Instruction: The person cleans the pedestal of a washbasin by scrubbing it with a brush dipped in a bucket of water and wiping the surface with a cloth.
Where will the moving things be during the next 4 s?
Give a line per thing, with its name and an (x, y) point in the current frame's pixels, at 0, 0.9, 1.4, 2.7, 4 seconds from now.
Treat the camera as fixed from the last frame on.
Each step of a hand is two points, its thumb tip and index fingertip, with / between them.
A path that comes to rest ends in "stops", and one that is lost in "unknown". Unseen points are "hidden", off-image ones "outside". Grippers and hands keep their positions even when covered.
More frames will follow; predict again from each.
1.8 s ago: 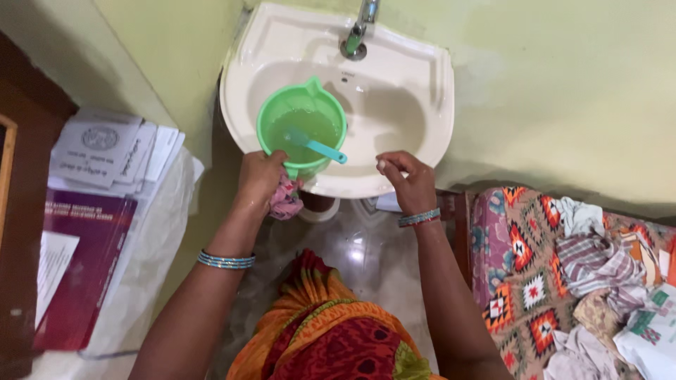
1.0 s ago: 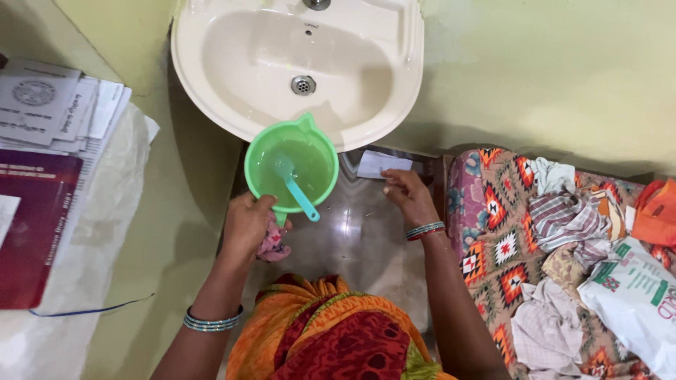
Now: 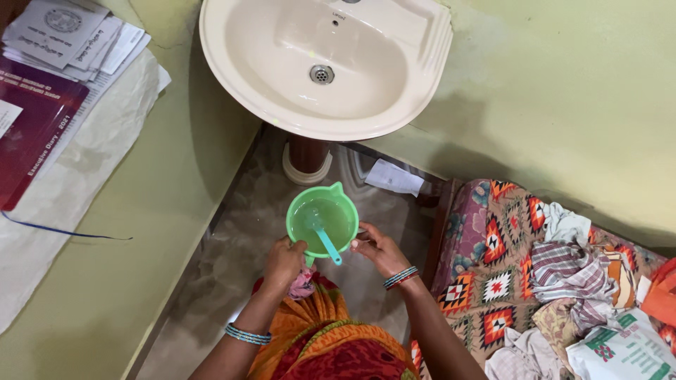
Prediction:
green plastic mug: (322, 222) (273, 246) (295, 255) (319, 219) (333, 208)
teal scrub brush: (325, 239) (272, 267) (294, 276) (317, 231) (331, 215)
pink patterned cloth: (302, 283) (238, 310) (263, 315) (297, 250) (309, 226)
left hand: (304, 242)/(306, 250) (247, 267)/(252, 274) (271, 274)/(272, 276) (305, 227)/(307, 230) (319, 211)/(313, 215)
right hand: (353, 243)/(354, 225) (300, 274)/(311, 255) (317, 281)/(324, 264) (338, 236)/(339, 226) (343, 217)/(347, 211)

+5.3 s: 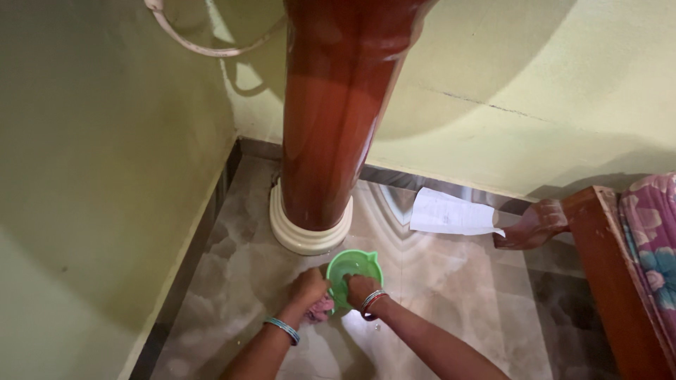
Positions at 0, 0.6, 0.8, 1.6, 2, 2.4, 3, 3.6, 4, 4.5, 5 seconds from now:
green plastic mug: (353, 274) (355, 282) (348, 282) (301, 227) (281, 231) (271, 228) (267, 226) (266, 213) (280, 218) (311, 226) (325, 244)
teal scrub brush: (348, 278) (377, 276) (372, 264) (347, 114) (363, 5) (283, 153) (273, 153) (282, 5) (340, 23) (391, 101) (419, 46)
pink patterned cloth: (321, 307) (336, 327) (330, 326) (267, 297) (256, 292) (262, 284) (260, 279) (251, 275) (259, 284) (282, 295) (294, 309)
left hand: (329, 284)/(323, 289) (342, 290)/(342, 286) (336, 292)/(333, 293) (271, 247)/(277, 248) (255, 252)/(260, 253) (254, 245)/(263, 244) (250, 243)/(256, 242) (244, 235)/(252, 231) (256, 240)/(265, 234) (281, 250)/(289, 240) (298, 264)/(302, 246)
right hand: (349, 289)/(347, 280) (401, 280)/(396, 279) (397, 280)/(398, 273) (386, 146)/(361, 121) (399, 69)/(386, 31) (336, 185)/(328, 174) (306, 180)/(281, 155) (344, 58)/(321, 32) (366, 50)/(360, 47) (401, 120)/(399, 107) (414, 70)/(405, 65)

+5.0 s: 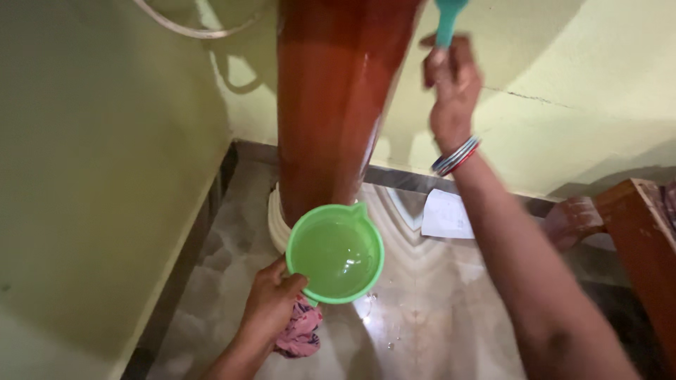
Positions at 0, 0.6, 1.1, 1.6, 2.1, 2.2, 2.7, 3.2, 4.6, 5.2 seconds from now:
green plastic mug: (335, 253) (344, 264) (335, 270) (328, 287) (331, 282) (334, 280) (322, 299) (312, 297) (304, 296) (302, 295)
teal scrub brush: (447, 21) (445, 94) (430, 75) (376, 183) (429, 100) (415, 97) (375, 180) (366, 215) (362, 151) (293, 193)
pink patterned cloth: (300, 329) (311, 334) (307, 334) (304, 350) (308, 345) (311, 343) (307, 363) (301, 360) (290, 356) (291, 354)
left hand: (305, 277)/(309, 256) (315, 284)/(321, 265) (308, 288)/(316, 271) (305, 306)/(310, 284) (308, 304)/(310, 283) (310, 302)/(311, 274) (303, 324)/(305, 307) (295, 323)/(295, 302) (286, 320)/(290, 304) (289, 318)/(287, 299)
right hand: (441, 48)/(428, 46) (478, 17)/outside (446, 90)/(437, 70) (378, 194)/(377, 182) (437, 86)/(439, 67) (419, 114)/(427, 93) (386, 183)/(376, 187) (365, 232)/(365, 218) (381, 170)/(390, 166) (320, 210)/(309, 188)

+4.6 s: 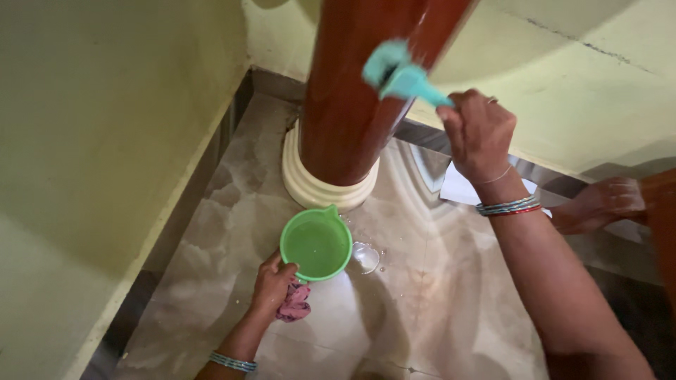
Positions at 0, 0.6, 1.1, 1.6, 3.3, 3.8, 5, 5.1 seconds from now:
green plastic mug: (316, 244) (314, 243) (299, 230) (293, 228) (286, 227) stops
teal scrub brush: (415, 87) (321, 130) (315, 138) (337, 14) hidden (326, 3) (308, 179) (322, 188)
pink patterned cloth: (296, 301) (297, 298) (289, 286) (268, 277) (371, 67) (299, 139) (277, 168) (286, 173)
left hand: (294, 266)/(299, 250) (297, 264)/(295, 244) (283, 253)/(278, 230) (262, 239)/(254, 233) (373, 101)/(371, 45) (298, 157)/(285, 127) (281, 182)/(268, 154) (289, 189)/(278, 159)
right hand: (435, 112)/(446, 109) (350, 154)/(341, 126) (350, 167)/(327, 140) (378, 70)/(363, 36) outside (354, 50)/(356, 27) (339, 204)/(319, 179) (354, 214)/(332, 189)

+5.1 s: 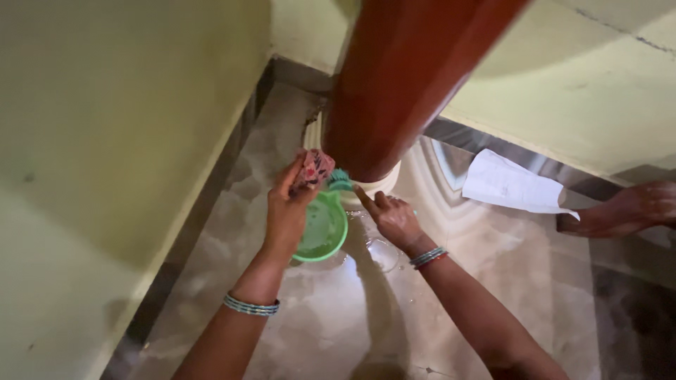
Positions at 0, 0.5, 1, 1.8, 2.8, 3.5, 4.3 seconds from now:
teal scrub brush: (346, 185) (436, 169) (393, 188) (392, 196) (404, 146) (413, 163) (382, 223)
pink patterned cloth: (314, 169) (355, 166) (351, 162) (353, 160) (375, 210) (349, 231) (339, 250)
left hand: (316, 185)/(307, 154) (353, 184)/(347, 155) (352, 180)/(342, 149) (354, 178)/(346, 149) (367, 227)/(366, 199) (345, 248)/(340, 220) (336, 267)/(330, 239)
right hand: (378, 212)/(357, 186) (449, 195)/(443, 174) (390, 206)/(391, 194) (394, 217)/(394, 205) (409, 158)/(405, 151) (417, 178)/(413, 170) (384, 239)/(387, 226)

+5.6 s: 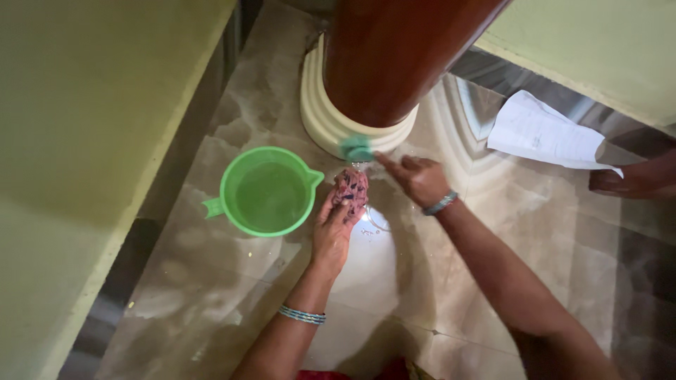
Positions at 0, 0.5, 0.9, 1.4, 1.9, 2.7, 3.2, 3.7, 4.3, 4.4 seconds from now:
teal scrub brush: (367, 154) (395, 151) (418, 150) (329, 102) (330, 28) (310, 130) (386, 169) (418, 102) hidden hidden
pink patterned cloth: (351, 191) (345, 200) (352, 203) (348, 207) (353, 199) (341, 208) (341, 211) (368, 193) (403, 151) (410, 144)
left hand: (346, 202)/(345, 181) (338, 210)/(332, 191) (346, 211)/(341, 195) (340, 214)/(333, 195) (346, 205)/(341, 189) (334, 217)/(328, 198) (334, 219)/(331, 198) (359, 202)/(360, 178) (389, 167)/(392, 125) (394, 161)/(399, 117)
right hand: (395, 172)/(379, 151) (421, 170)/(410, 152) (444, 174)/(432, 154) (352, 123)/(343, 106) (333, 58)/(335, 56) (325, 146)/(323, 130) (415, 185)/(397, 167) (448, 125)/(441, 100) unknown

